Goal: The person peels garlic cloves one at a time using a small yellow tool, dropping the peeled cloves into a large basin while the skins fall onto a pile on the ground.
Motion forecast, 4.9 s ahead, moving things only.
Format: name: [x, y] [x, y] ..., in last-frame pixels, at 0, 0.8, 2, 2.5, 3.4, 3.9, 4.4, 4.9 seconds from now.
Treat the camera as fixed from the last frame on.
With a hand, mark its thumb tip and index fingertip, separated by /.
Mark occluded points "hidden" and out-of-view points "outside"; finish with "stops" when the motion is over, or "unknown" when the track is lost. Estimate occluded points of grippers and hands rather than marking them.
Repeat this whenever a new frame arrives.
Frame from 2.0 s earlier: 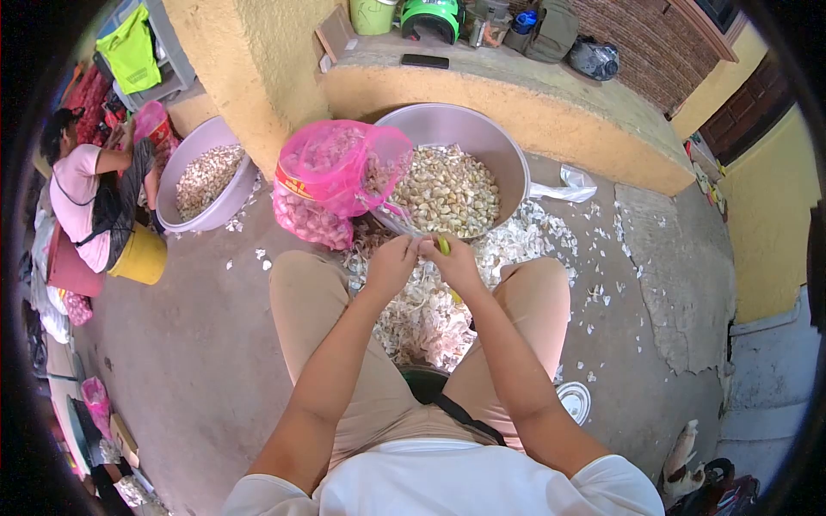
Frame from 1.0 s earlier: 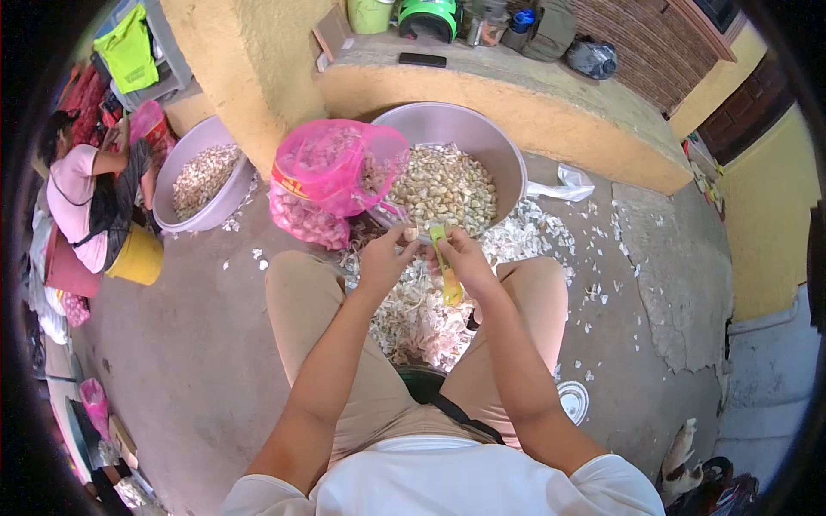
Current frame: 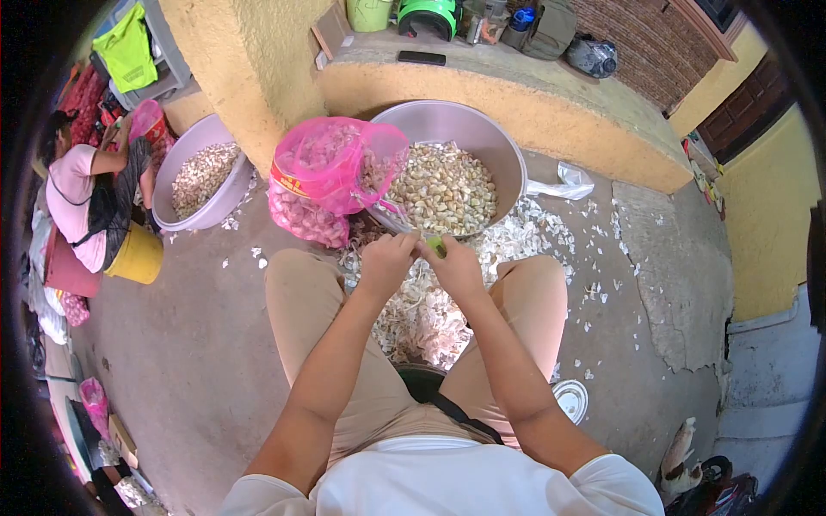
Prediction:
left hand: [413, 254]/[415, 234] [421, 253]/[423, 230] [414, 269]/[417, 254] [420, 259]/[420, 238] [418, 244]/[419, 236] [418, 237]/[421, 236] [420, 246]/[423, 247] [406, 228]/[416, 235]
right hand: [419, 246]/[439, 249] [422, 247]/[432, 256] [417, 257]/[435, 270] [423, 246]/[432, 259] [428, 247]/[432, 241] [429, 244]/[435, 239] [428, 248]/[434, 243] [421, 259]/[426, 252]

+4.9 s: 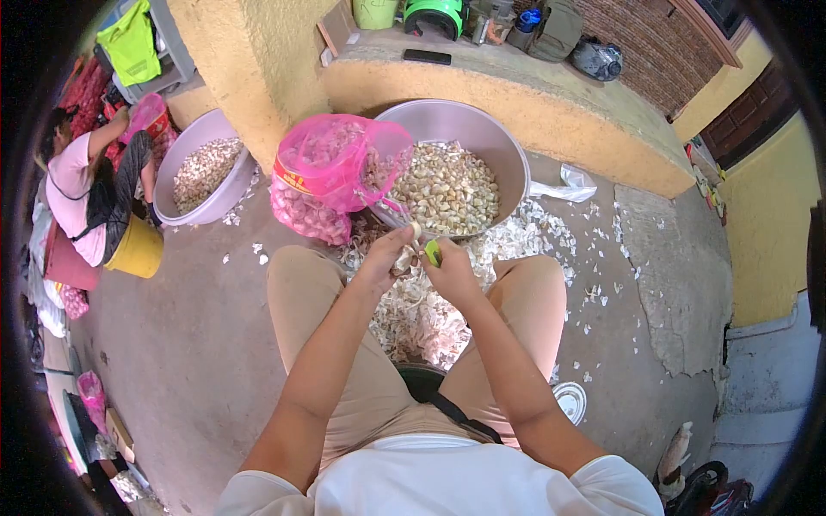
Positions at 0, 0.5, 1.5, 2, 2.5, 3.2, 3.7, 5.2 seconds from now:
small yellow knife: [436, 259] [451, 254] [453, 270] [454, 275] [458, 266] [448, 270] stops
garlic clove: [414, 230] [411, 224] [430, 241] [428, 249] [449, 231] [425, 239] [423, 238] [433, 236]
left hand: [410, 227]/[420, 234] [403, 222]/[415, 225] [421, 245]/[421, 235] [417, 247]/[415, 241] [422, 264]/[421, 257] [419, 243]/[415, 235] [414, 239]/[414, 235] [428, 252]/[423, 250]
right hand: [424, 258]/[429, 252] [442, 259]/[445, 251] [428, 252]/[430, 247] [430, 255]/[426, 253] [457, 228]/[451, 226] [428, 246]/[427, 236] [423, 247]/[425, 236] [436, 236]/[435, 230]

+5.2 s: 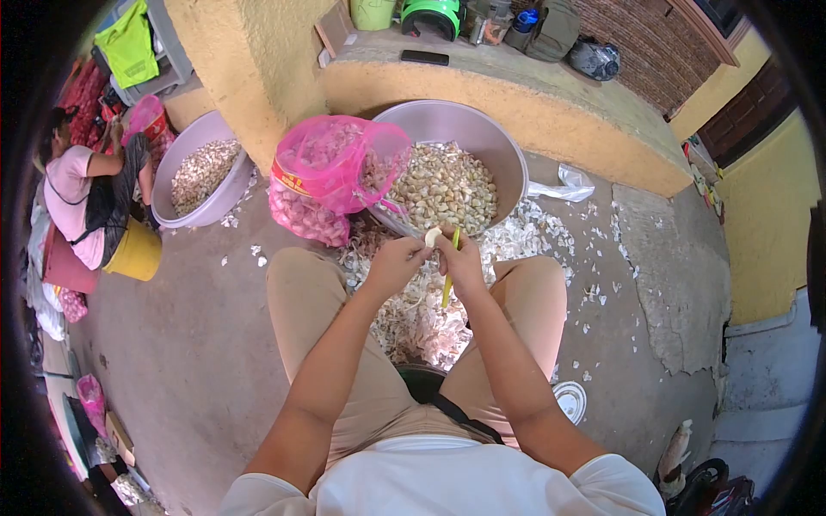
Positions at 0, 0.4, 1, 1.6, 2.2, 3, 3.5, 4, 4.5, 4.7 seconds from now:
small yellow knife: [450, 268] [453, 271] [461, 280] [464, 268] [471, 261] [447, 253] [439, 275] [442, 278] [456, 277] [461, 276]
garlic clove: [432, 237] [433, 240] [434, 257] [450, 235] hidden hidden hidden hidden hidden hidden
left hand: [428, 254]/[423, 251] [416, 243]/[414, 244] [424, 265]/[421, 248] [429, 267]/[424, 259] [408, 237]/[413, 250] [416, 238]/[422, 243] [428, 244]/[414, 230] [415, 236]/[419, 236] [405, 228]/[415, 240] [398, 226]/[411, 241]
right hand: [436, 237]/[434, 231] [431, 244]/[429, 245] [437, 254]/[427, 249] [452, 232]/[447, 230] [460, 219]/[460, 224] [430, 238]/[437, 242] [426, 239]/[429, 243] [430, 238]/[429, 243] [428, 247]/[440, 236] [434, 246]/[441, 237]

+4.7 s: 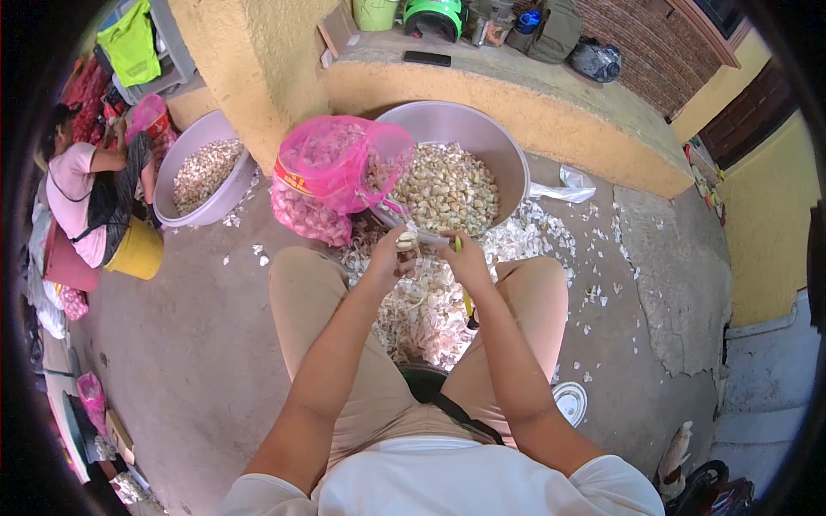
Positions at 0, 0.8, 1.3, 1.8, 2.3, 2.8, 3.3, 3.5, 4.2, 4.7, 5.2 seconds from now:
small yellow knife: [463, 276] [451, 256] [459, 271] [463, 265] [458, 257] [462, 272] [456, 275] [450, 273] [460, 270] [442, 259] [447, 274]
garlic clove: [407, 241] [421, 244] [435, 242] [433, 244] [420, 235] [431, 248] [413, 241] [415, 244] stops
left hand: [401, 226]/[413, 241] [415, 234]/[422, 246] [416, 233]/[420, 239] [433, 252]/[427, 244] [422, 237]/[421, 236] [429, 250]/[423, 246] [407, 230]/[418, 234] [416, 239]/[423, 247] [410, 237]/[411, 244] [414, 237]/[420, 247] [417, 236]/[421, 241]
right hand: [437, 245]/[444, 237] [426, 249]/[434, 241] [440, 241]/[437, 242] [437, 246]/[440, 243] [444, 249]/[450, 243] [437, 249]/[436, 250] [422, 248]/[429, 240] [417, 252]/[428, 244] [437, 260]/[440, 240] [418, 256]/[430, 239] [415, 259]/[429, 243]

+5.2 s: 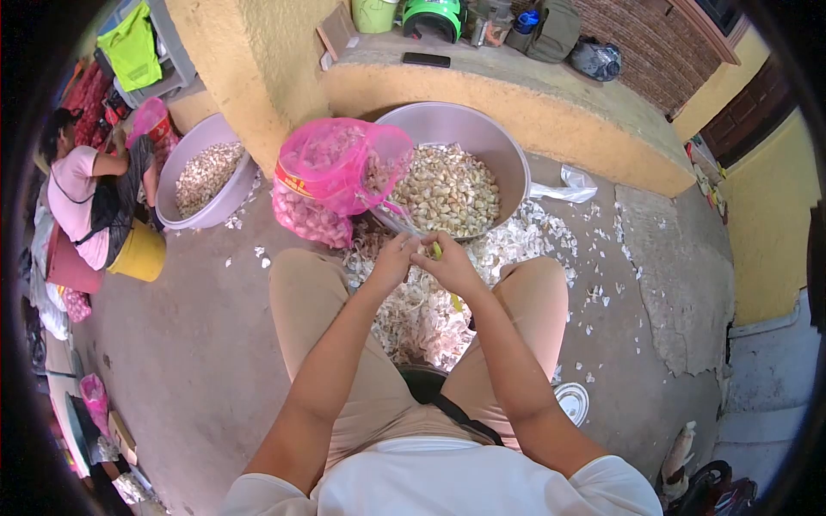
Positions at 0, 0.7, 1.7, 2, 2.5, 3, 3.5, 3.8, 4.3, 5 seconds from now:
small yellow knife: [445, 275] [447, 272] [440, 279] [446, 272] [445, 281] [442, 280] [447, 262] [465, 263] [438, 276] [441, 283]
garlic clove: [418, 245] [420, 248] [437, 244] [434, 243] [429, 248] [435, 247] [445, 215] [451, 197] hidden hidden
garlic clove: hidden hidden hidden hidden hidden hidden hidden [395, 252] [403, 245] [412, 246]
left hand: [415, 237]/[419, 242] [411, 235]/[419, 245] [427, 239]/[426, 251] [429, 244]/[430, 254] [434, 256]/[422, 252] [436, 262]/[426, 256] [401, 233]/[401, 242] [390, 228]/[400, 240] [395, 228]/[405, 235] [415, 235]/[408, 244]
right hand: [413, 260]/[427, 244] [426, 246]/[422, 242] [448, 231]/[434, 241] [443, 229]/[435, 233] [432, 235]/[431, 250] [443, 234]/[439, 241] [438, 265]/[443, 262] [462, 216]/[461, 216] [411, 251]/[418, 246] [421, 244]/[419, 248]

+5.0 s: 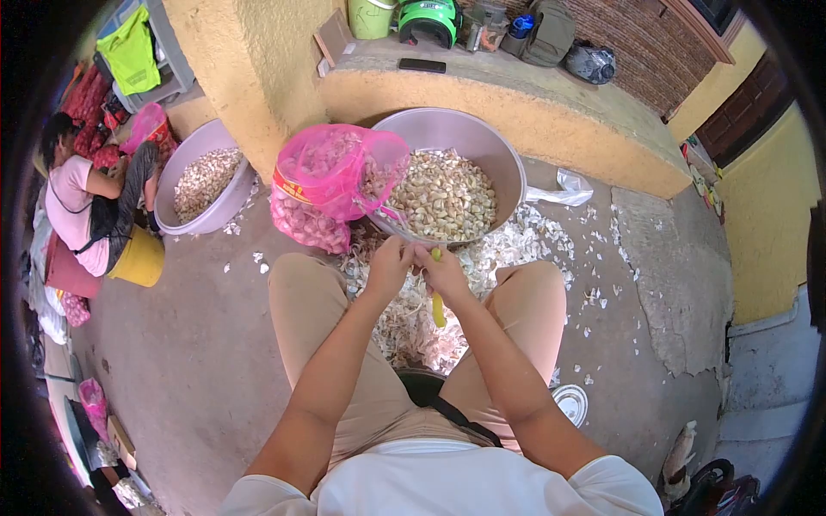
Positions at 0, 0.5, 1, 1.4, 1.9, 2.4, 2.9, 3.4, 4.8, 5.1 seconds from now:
small yellow knife: [438, 286] [427, 286] [424, 289] [440, 282] [443, 261] [446, 282] stops
garlic clove: [409, 250] [417, 250] [418, 250] [413, 244] [425, 245] [421, 251] [419, 254] [434, 240] [427, 250] [436, 241]
left hand: [411, 240]/[405, 249] [407, 234]/[422, 246] [402, 234]/[423, 245] [402, 234]/[419, 247] [417, 252]/[414, 245] [421, 259]/[415, 255] [393, 236]/[390, 236] [417, 251]/[417, 242] [380, 228]/[377, 225] [404, 244]/[403, 238]
right hand: [417, 248]/[416, 252] [426, 240]/[420, 245] [431, 239]/[415, 245] [416, 257]/[412, 239] [423, 256]/[427, 235] [424, 246]/[423, 244] [424, 246]/[415, 243] [441, 239]/[438, 233] [427, 246]/[421, 253] [443, 238]/[433, 244]

